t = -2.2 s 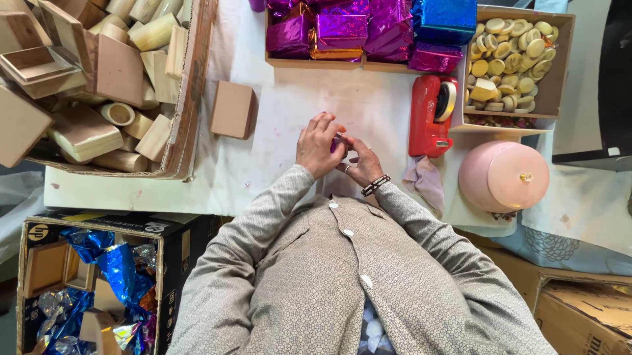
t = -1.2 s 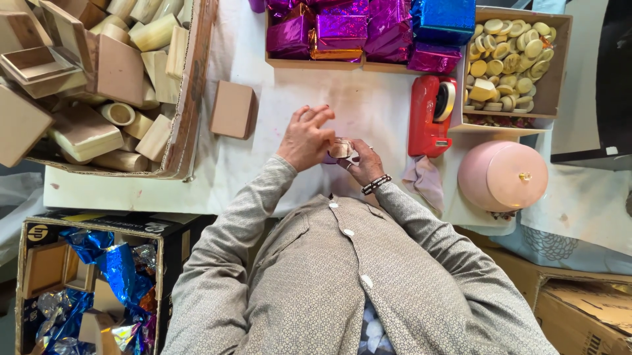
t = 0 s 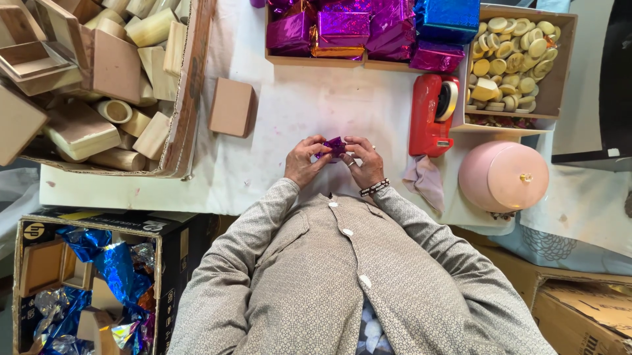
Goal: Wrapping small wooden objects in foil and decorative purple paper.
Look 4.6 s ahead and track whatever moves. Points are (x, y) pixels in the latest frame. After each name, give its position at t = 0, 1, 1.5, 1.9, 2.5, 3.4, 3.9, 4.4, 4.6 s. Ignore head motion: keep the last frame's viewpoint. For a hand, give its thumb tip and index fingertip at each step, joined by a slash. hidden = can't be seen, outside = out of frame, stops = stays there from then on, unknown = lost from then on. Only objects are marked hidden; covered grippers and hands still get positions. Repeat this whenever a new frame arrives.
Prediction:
left hand: (329, 157)/(329, 151) (331, 151)/(333, 144) (330, 152)/(332, 146) (332, 158)/(329, 149) (330, 154)/(333, 147) (323, 152)/(333, 141) stops
right hand: (341, 156)/(343, 148) (341, 153)/(341, 145) (339, 158)/(340, 149) (340, 159)/(339, 150) (346, 154)/(340, 151) (344, 148)/(338, 144) (424, 140)/(423, 138) (445, 134)/(444, 137) (444, 135)/(444, 135)

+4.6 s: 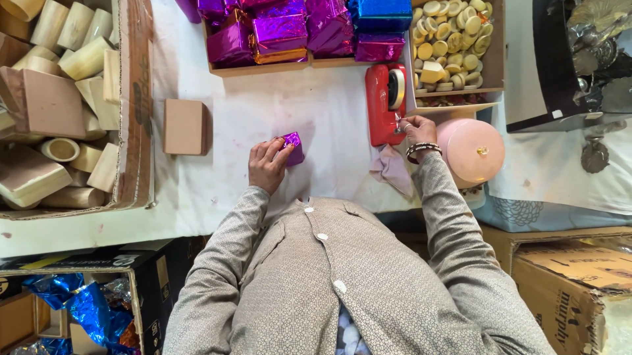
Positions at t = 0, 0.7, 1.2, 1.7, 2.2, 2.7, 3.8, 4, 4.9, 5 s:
right hand: (401, 122)/(401, 122) (403, 133)/(408, 131) (405, 136)/(409, 135) (404, 133)/(403, 139) (404, 140)/(404, 145) (403, 134)/(402, 139) (404, 133)/(408, 135) (405, 135)/(409, 138) (302, 147)/(303, 153) (301, 147)/(303, 152)

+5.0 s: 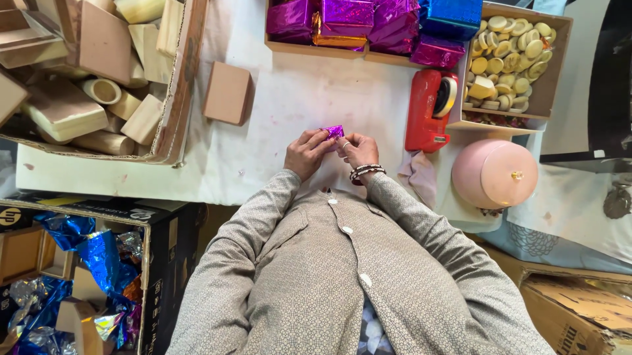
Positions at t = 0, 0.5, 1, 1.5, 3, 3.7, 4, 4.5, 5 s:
left hand: (329, 148)/(331, 138) (331, 147)/(332, 138) (330, 146)/(333, 130) (330, 146)/(332, 130) (328, 149)/(323, 131) (328, 146)/(325, 137) (329, 146)/(323, 120) (330, 144)/(330, 141) (328, 150)/(329, 136)
right hand: (340, 138)/(339, 144) (340, 137)/(340, 144) (339, 140)/(340, 147) (335, 138)/(341, 141) (344, 147)/(342, 134) (337, 142)/(338, 138) (337, 143)/(336, 130) (339, 143)/(336, 137) (340, 147)/(337, 143)

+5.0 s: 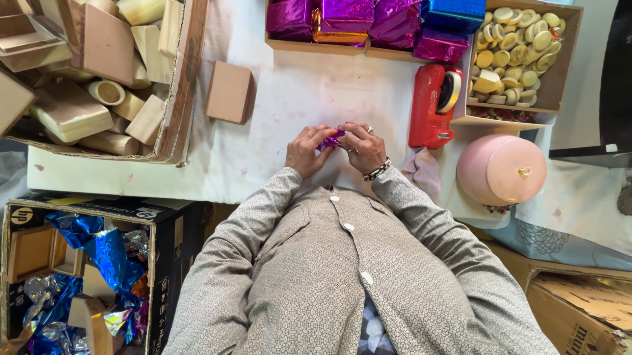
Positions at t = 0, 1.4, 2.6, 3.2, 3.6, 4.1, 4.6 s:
right hand: (343, 142)/(340, 139) (341, 138)/(339, 120) (356, 137)/(358, 136) (458, 133)/(461, 132) (447, 128)/(448, 129) (450, 133)/(451, 131) (447, 146)/(455, 144)

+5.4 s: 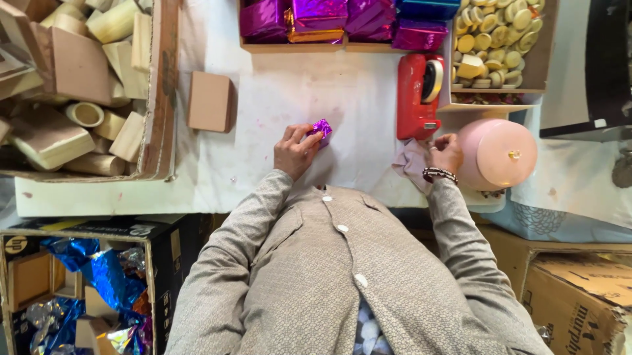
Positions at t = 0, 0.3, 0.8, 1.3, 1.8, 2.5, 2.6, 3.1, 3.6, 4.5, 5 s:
wooden block wrapped in purple foil: (320, 132) (322, 131) (320, 129) (318, 128) (319, 129) (311, 127) (311, 129) (315, 134) (329, 133) (335, 141) (337, 147)
left hand: (316, 142)/(320, 134) (319, 142)/(322, 135) (319, 143)/(320, 135) (319, 140)/(317, 132) (314, 139)/(318, 129) (312, 137)/(293, 105) (306, 135)/(284, 103) (298, 133)/(279, 116) (305, 138)/(292, 116) (330, 138)/(322, 127) (341, 148)/(335, 141)
right hand: (431, 143)/(439, 141) (351, 140)/(359, 136) (326, 137)/(337, 134) (326, 134)/(335, 133) (324, 131)/(334, 130) (345, 149)/(352, 145) (348, 152)/(354, 148) (349, 155)/(352, 152) (335, 163)/(334, 145) (342, 153)/(343, 132) (338, 157)/(342, 134)

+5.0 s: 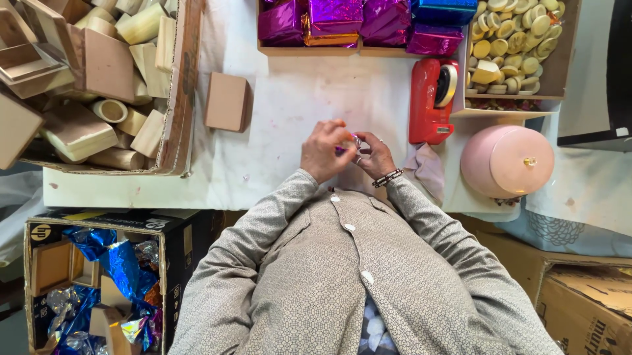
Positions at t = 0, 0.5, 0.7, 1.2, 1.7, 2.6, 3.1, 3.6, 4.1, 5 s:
left hand: (352, 147)/(346, 139) (349, 141)/(346, 137) (329, 149)/(330, 130) (347, 155)/(344, 148) (337, 156)/(334, 142) (344, 152)/(347, 143) (346, 151)/(346, 143) (346, 151)/(344, 144) (346, 148)/(349, 135) (346, 147)/(345, 135)
right hand: (348, 157)/(353, 134) (349, 158)/(354, 136) (353, 158)/(356, 135) (351, 157)/(352, 135) (359, 152)/(365, 141) (357, 155)/(355, 141) (356, 154)/(354, 143) (355, 146)/(357, 141) (355, 148)/(355, 137) (354, 150)/(355, 145)

